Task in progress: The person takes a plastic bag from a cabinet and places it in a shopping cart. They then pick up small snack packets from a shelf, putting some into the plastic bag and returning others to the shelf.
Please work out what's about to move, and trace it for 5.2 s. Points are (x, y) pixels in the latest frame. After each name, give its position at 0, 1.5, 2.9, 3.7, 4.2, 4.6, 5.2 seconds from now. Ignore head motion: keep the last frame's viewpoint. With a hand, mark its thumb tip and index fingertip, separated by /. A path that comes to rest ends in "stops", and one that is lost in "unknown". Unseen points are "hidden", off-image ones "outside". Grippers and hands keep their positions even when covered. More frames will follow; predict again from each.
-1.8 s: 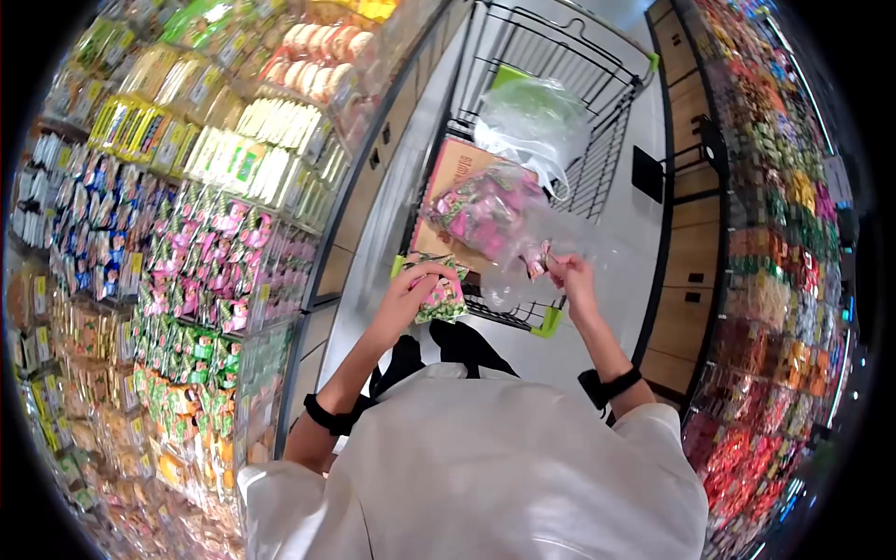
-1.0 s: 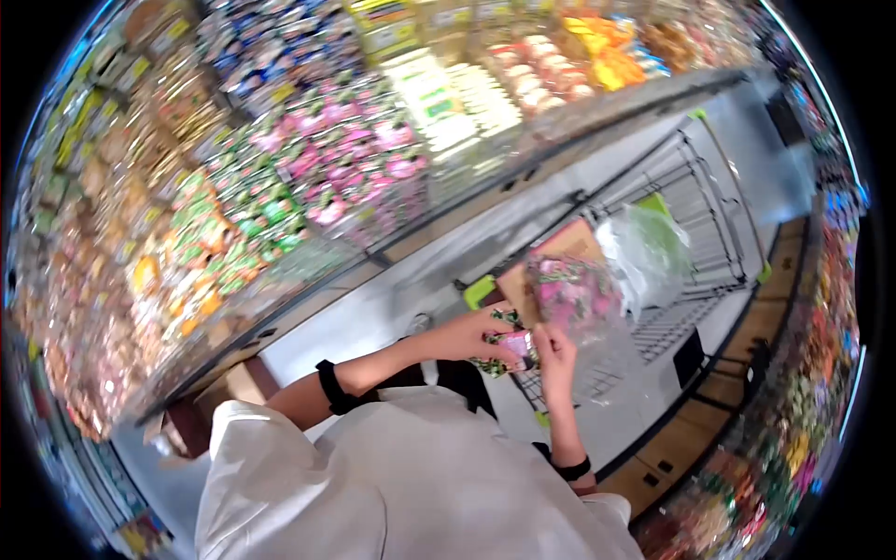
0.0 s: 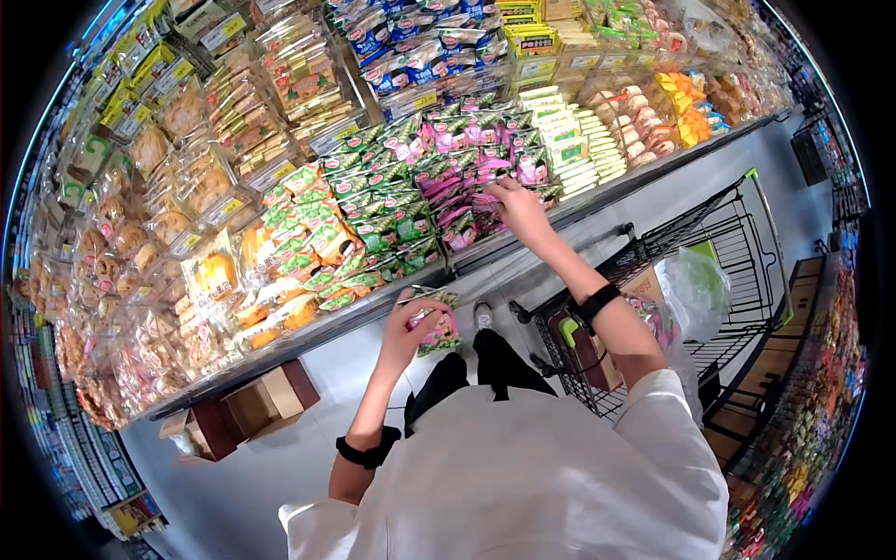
pink and green snack packet: (434, 322) (476, 285) (504, 235) (501, 209) (491, 213) (483, 207) (485, 203)
left hand: (441, 316)/(444, 314) (481, 277)/(477, 263) (507, 249)/(503, 217) (489, 232)/(483, 194) (475, 238)/(470, 210) (476, 244)/(485, 216) (476, 237)/(486, 213)
right hand: (499, 205)/(492, 191) (534, 207)/(536, 198) (511, 226)/(511, 211) (504, 216)/(512, 205) (498, 220)/(507, 202) (489, 206)/(505, 197) (493, 211)/(502, 188)

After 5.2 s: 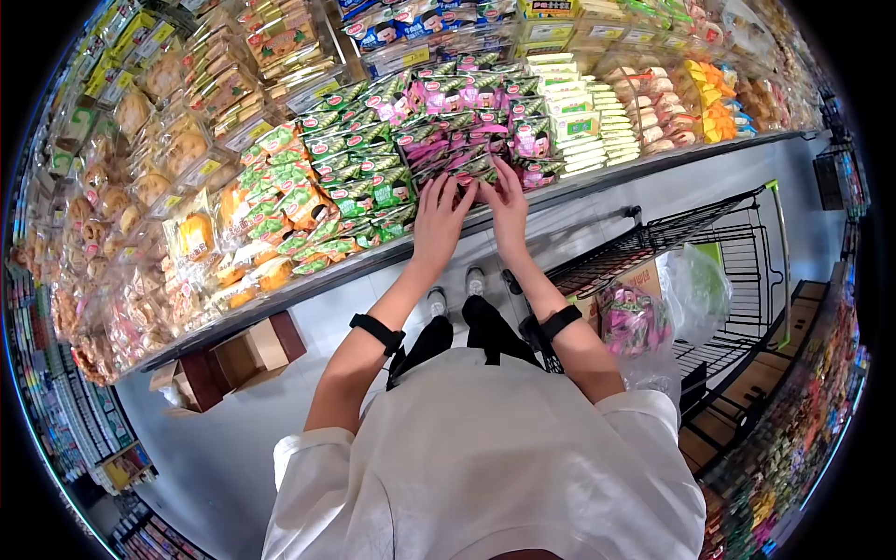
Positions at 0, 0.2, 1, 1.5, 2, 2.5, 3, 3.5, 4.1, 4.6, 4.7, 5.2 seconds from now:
clear plastic bag of pink snack packets: (636, 325) (636, 325) (636, 325) (636, 325) (639, 329) (629, 326) (628, 327) (638, 335) (637, 331) (624, 347) stops
pink and green snack packet: (473, 174) (472, 172) (496, 180) hidden hidden hidden hidden hidden hidden hidden hidden hidden
left hand: (461, 209)/(473, 185) (465, 206)/(472, 178) (492, 225)/(496, 200) (637, 421)/(652, 421) (652, 357)/(666, 342) (650, 321)/(647, 319) (607, 379)/(610, 373) (644, 344)/(655, 339) (650, 361)/(655, 354) (655, 371)/(649, 366) (649, 374)/(647, 365) (643, 390)/(649, 379)
right hand: (482, 182)/(494, 158) (480, 182)/(489, 161) (507, 210)/(507, 196) (652, 434)/(653, 429) (657, 367)/(684, 362) (660, 353)/(657, 353) (668, 353)/(664, 355) (674, 360)/(668, 364) (635, 350)/(634, 352) (652, 383)/(643, 382) (653, 374)/(644, 371) (635, 346)/(635, 351)

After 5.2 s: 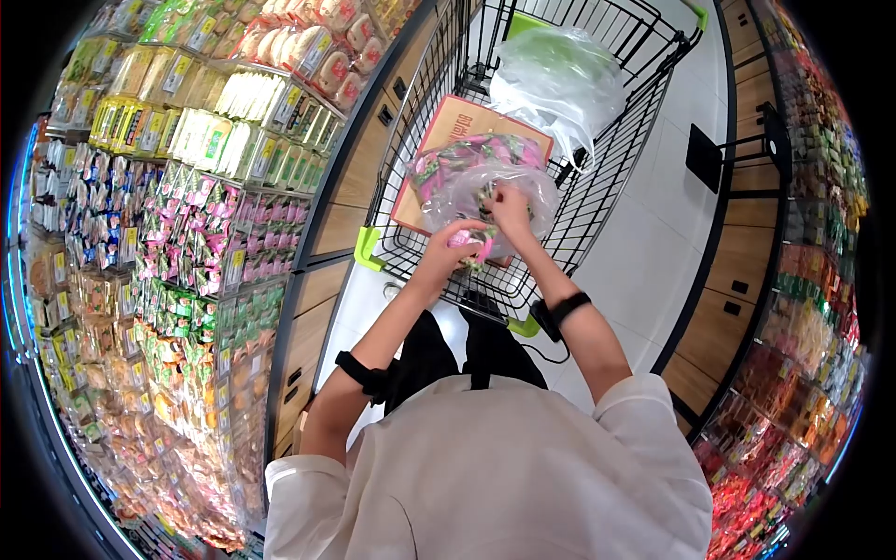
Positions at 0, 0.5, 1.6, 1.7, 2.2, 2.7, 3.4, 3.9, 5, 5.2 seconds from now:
pink and green snack packet: (470, 245) (430, 277) (199, 278) (200, 261) (205, 253) (207, 260) (193, 261) (197, 263) (184, 240) (179, 237)
pink and green snack packet: (489, 199) (485, 269) (162, 228) (161, 223) (171, 224) (170, 232) (163, 237) (163, 236) hidden hidden
left hand: (481, 251)/(486, 230) (435, 276)/(445, 266) (192, 271)/(192, 261) (191, 255)/(194, 245) (203, 242)/(176, 235) (199, 249)/(188, 245) (184, 252)/(175, 247) (186, 256)/(187, 246) (183, 248)/(176, 245) (183, 246)/(175, 242)
right hand: (484, 199)/(494, 202) (518, 253)/(516, 248) (173, 226)/(169, 207) (174, 223)/(167, 205) (184, 217)/(174, 214) (187, 224)/(178, 226) (176, 228)/(165, 227) (192, 264)/(192, 256) (200, 235)/(186, 236) (208, 237)/(197, 231)

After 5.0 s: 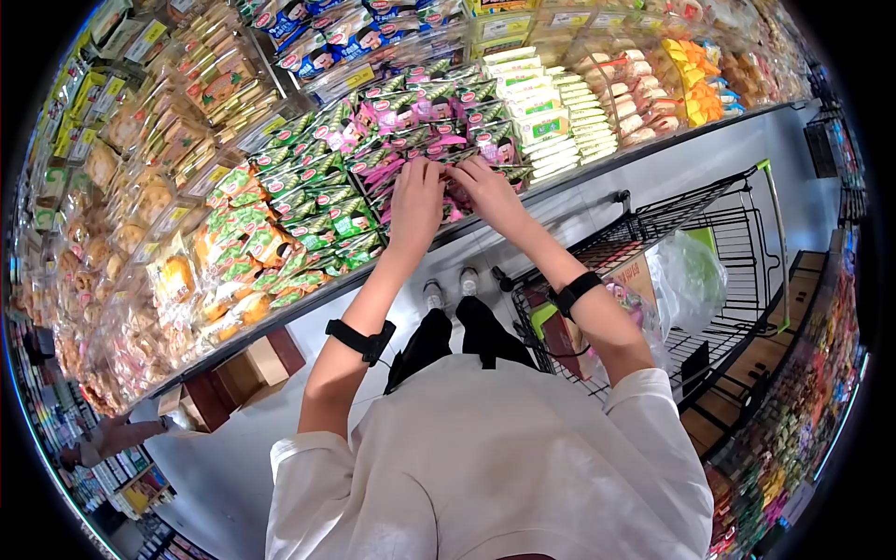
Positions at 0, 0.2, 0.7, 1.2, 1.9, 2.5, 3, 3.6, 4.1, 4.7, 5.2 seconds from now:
pink and green snack packet: hidden hidden hidden hidden hidden (628, 367) (614, 361) (627, 382) (533, 334) (479, 298) (439, 254)
pink and green snack packet: hidden hidden hidden hidden hidden hidden (626, 359) (650, 380) (544, 328) (507, 253) (457, 195)
left hand: (441, 184)/(440, 173) (452, 187)/(449, 173) (464, 173)/(459, 165) (624, 380)/(633, 379) (624, 346)/(630, 341) (630, 369)/(630, 355) (617, 362)/(616, 353) (636, 368)/(633, 374) (536, 328)/(536, 321) (479, 279)/(475, 283) (435, 217)/(432, 203)
right hand: (466, 191)/(452, 174) (480, 207)/(476, 188) (470, 223)/(474, 201) (625, 396)/(628, 393) (617, 352)/(620, 344) (635, 371)/(632, 369) (613, 340)/(612, 337) (643, 399)/(647, 403) (563, 336)/(559, 329) (512, 255)/(520, 248) (475, 198)/(457, 184)

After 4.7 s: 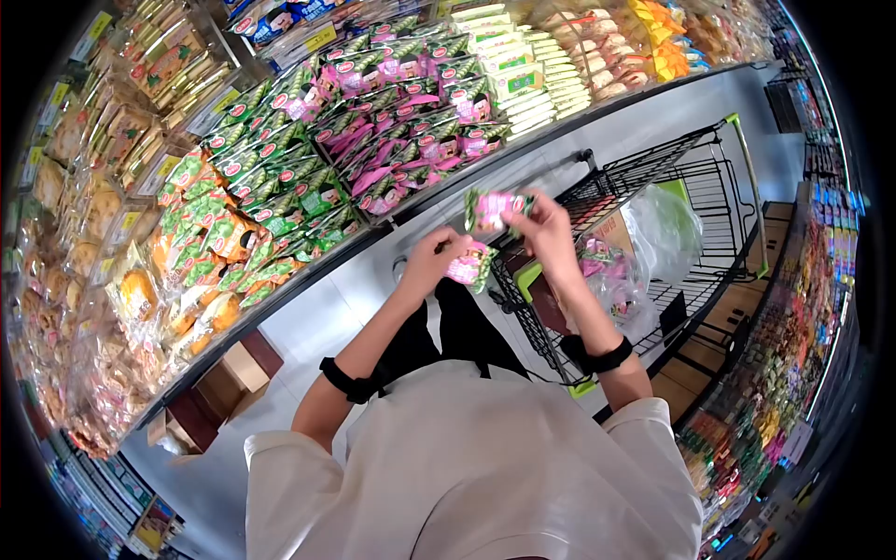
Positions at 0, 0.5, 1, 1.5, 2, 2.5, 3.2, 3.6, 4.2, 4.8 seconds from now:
pink and green snack packet: (469, 265) (421, 221) (422, 203) (422, 199) (416, 197) (456, 222) (456, 215) (434, 173) (357, 82) (356, 86)
pink and green snack packet: (497, 211) (435, 156) (436, 159) (433, 163) (434, 159) (456, 144) (435, 131) hidden hidden hidden
left hand: (467, 244)/(462, 249) (412, 182)/(407, 167) (409, 168)/(406, 166) (412, 160)/(406, 163) (406, 159)/(397, 163) (457, 179)/(449, 174) (454, 175)/(446, 171) (379, 152)/(378, 155) (318, 114)/(318, 103) (326, 114)/(321, 98)
right hand: (503, 214)/(510, 205) (456, 157)/(435, 142) (460, 169)/(440, 145) (429, 173)/(432, 141) (457, 178)/(448, 158) (478, 143)/(492, 139) (477, 180)/(473, 181) (453, 166)/(450, 166) (377, 78)/(384, 72) (383, 90)/(391, 76)

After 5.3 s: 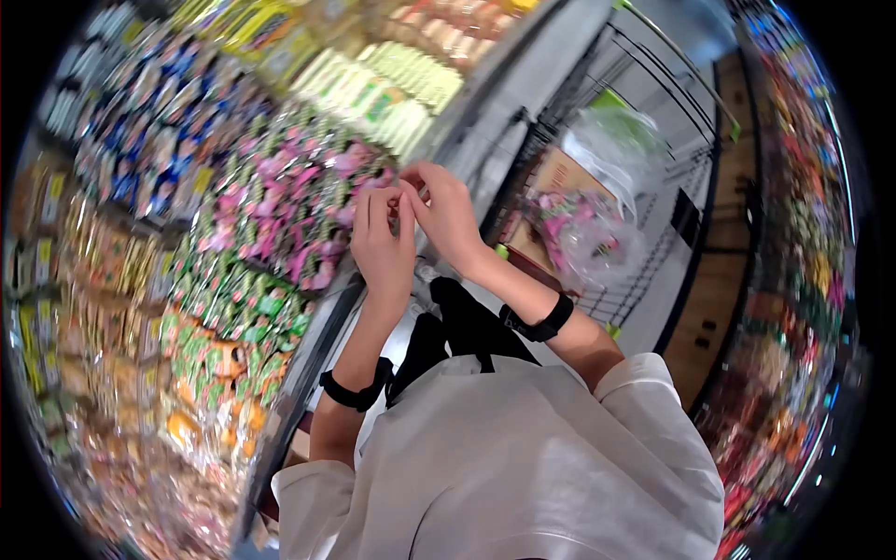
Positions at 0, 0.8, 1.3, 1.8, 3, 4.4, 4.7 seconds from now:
clear plastic bag of pink snack packets: (588, 238) (572, 227) (569, 223) (566, 222) (569, 232) stops
pink and green snack packet: hidden hidden hidden (587, 245) (500, 268) (253, 135) (242, 133)
pink and green snack packet: hidden hidden hidden hidden (523, 272) (262, 94) (260, 101)
left hand: (409, 198)/(404, 197) (597, 236)/(604, 221) (602, 226)/(592, 223) (588, 247)/(591, 235) (518, 283)/(499, 255) (264, 140)/(248, 135) (251, 142)/(241, 144)
right hand: (407, 184)/(412, 174) (614, 242)/(616, 230) (610, 230)/(612, 219) (592, 230)/(591, 225) (524, 258)/(523, 261) (274, 86)/(262, 78) (277, 91)/(263, 80)

